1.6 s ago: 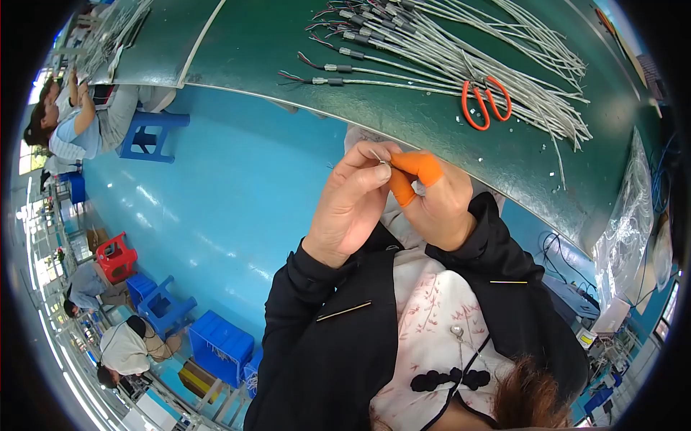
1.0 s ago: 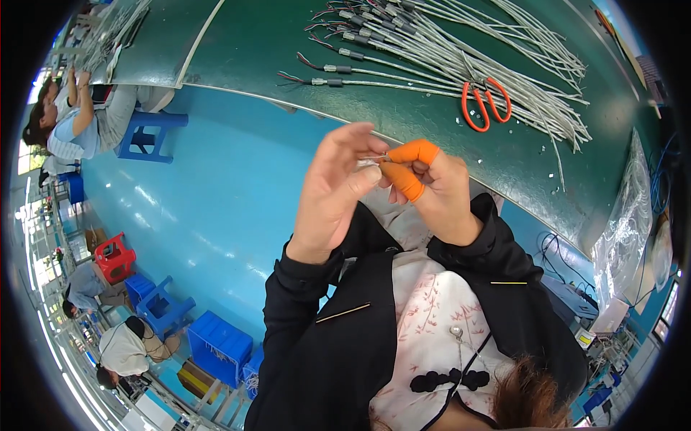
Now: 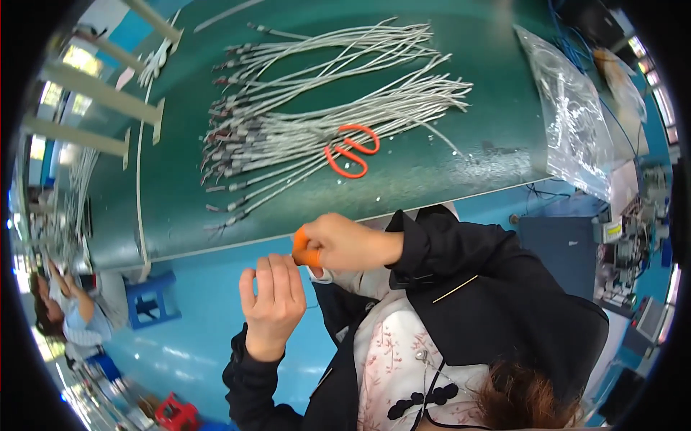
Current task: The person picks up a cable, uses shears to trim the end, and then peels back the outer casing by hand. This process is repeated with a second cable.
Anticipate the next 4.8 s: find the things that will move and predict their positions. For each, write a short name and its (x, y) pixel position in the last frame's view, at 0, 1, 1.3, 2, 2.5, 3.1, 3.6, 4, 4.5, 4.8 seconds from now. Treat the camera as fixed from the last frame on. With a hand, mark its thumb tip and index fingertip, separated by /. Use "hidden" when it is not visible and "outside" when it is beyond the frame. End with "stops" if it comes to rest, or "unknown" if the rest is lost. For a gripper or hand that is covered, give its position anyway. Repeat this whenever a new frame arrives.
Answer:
white cable with connector: (294, 260) (251, 264) (281, 225) (343, 67) hidden hidden hidden hidden hidden hidden
white cable with connector: hidden hidden hidden hidden (353, 110) (372, 127) (300, 221) (291, 215) (309, 207) (319, 206)
left hand: (281, 264)/(279, 259) (229, 291)/(221, 285) (296, 263)/(294, 254) (226, 76)/(223, 61) (304, 112)/(306, 107) (225, 184)/(227, 169) (277, 252)/(270, 235) (292, 226)/(294, 216) (312, 219)/(307, 212) (320, 217)/(317, 210)
right hand: (298, 261)/(299, 254) (269, 262)/(266, 264) (289, 192)/(277, 199) (462, 30)/(450, 32) (406, 153)/(400, 141) (371, 136)/(349, 124) (300, 265)/(298, 277) (327, 234)/(317, 228) (327, 194)/(311, 190) (327, 193)/(318, 189)

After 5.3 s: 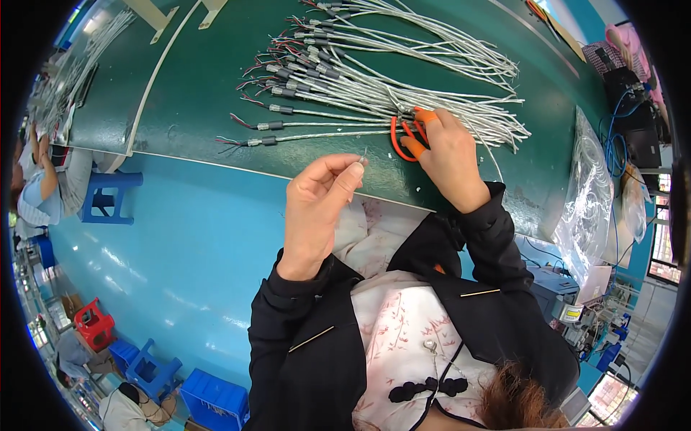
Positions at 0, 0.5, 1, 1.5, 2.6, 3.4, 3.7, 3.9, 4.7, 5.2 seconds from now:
orange-handled shears: (407, 125) (419, 166) (393, 190) stops
right hand: (412, 135)/(420, 113) (411, 176)/(416, 140) (394, 210)/(397, 161) (390, 208)/(396, 161) (396, 202)/(394, 168) stops

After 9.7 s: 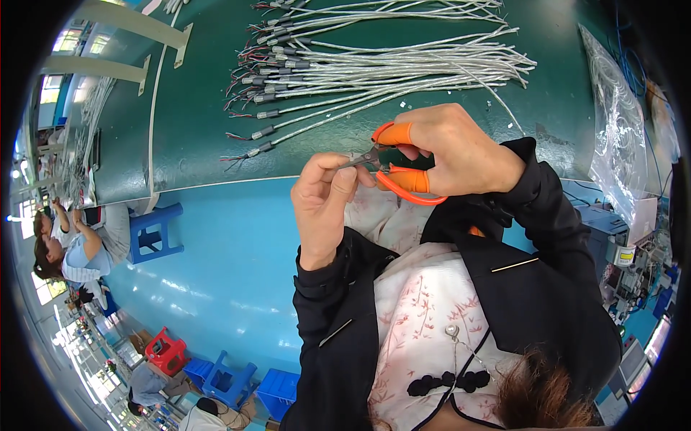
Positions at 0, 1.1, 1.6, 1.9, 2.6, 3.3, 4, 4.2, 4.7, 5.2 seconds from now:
orange-handled shears: (391, 163) (390, 163) (405, 143) (430, 111) (442, 108) stops
white cable with connector: (353, 163) (349, 163) (326, 156) (344, 155) (389, 207) (404, 265) (296, 214) (289, 192) (277, 198) (307, 184)
left hand: (350, 169)/(350, 158) (346, 169)/(352, 158) (328, 162)/(333, 153) (340, 166)/(337, 159) (389, 211)/(389, 199) (401, 275)/(402, 264) (292, 219)/(291, 212) (276, 217)/(273, 205) (279, 213)/(279, 202) (277, 189)/(275, 173)
right hand: (400, 172)/(388, 142) (400, 172)/(386, 144) (405, 159)/(396, 131) (433, 113)/(444, 99) (403, 222)/(417, 202) (427, 273)/(429, 260) (377, 178)/(374, 174) (316, 191)/(304, 181) (297, 196)/(284, 193) (326, 195)/(321, 191)

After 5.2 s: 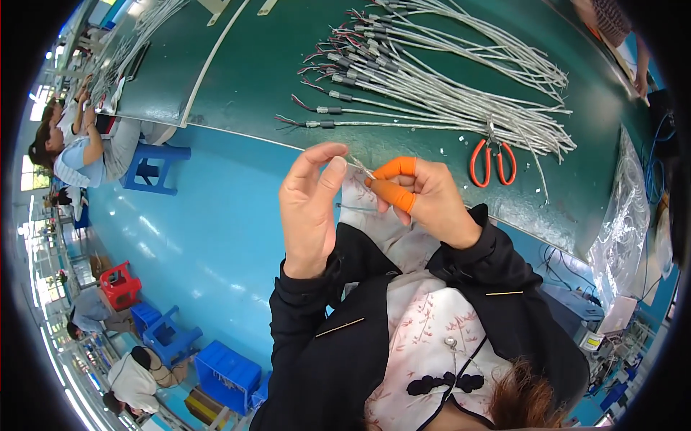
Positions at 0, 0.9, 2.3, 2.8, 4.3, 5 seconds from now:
white cable with connector: (365, 171) (362, 179) (352, 183) (358, 185) (370, 175) (400, 157)
left hand: (338, 163)/(339, 149) (338, 169)/(341, 164) (335, 176)/(337, 172) (298, 164)/(303, 156) (359, 171)/(357, 168) (390, 165)/(394, 151)
right hand: (378, 188)/(372, 183) (375, 196)/(374, 186) (362, 197)/(371, 185) (365, 197)/(380, 187) (378, 191)/(381, 187) (395, 174)/(394, 161)

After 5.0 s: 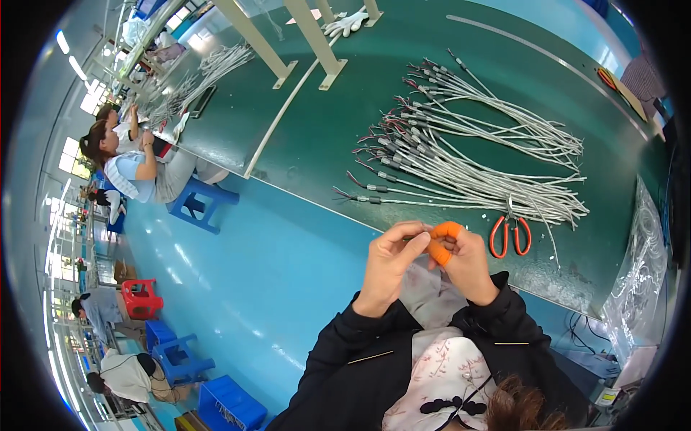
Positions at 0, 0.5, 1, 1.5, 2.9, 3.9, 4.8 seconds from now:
orange-handled shears: (510, 228) (510, 228) (510, 228) (510, 228) (510, 228) (494, 260) (486, 262)
white cable with connector: (430, 234) (423, 224) (429, 221) (456, 224) (464, 236) (453, 227) (453, 229)
left hand: (422, 240)/(425, 229) (418, 230)/(423, 222) (428, 224)/(431, 217) (454, 232)/(456, 225) (461, 243)/(463, 235) (451, 236)/(452, 225) unknown
right hand: (425, 247)/(426, 237) (509, 227)/(516, 212) (516, 235)/(526, 225) (524, 235)/(526, 222) (506, 227)/(513, 214) (493, 265)/(500, 243) (483, 273)/(492, 248)

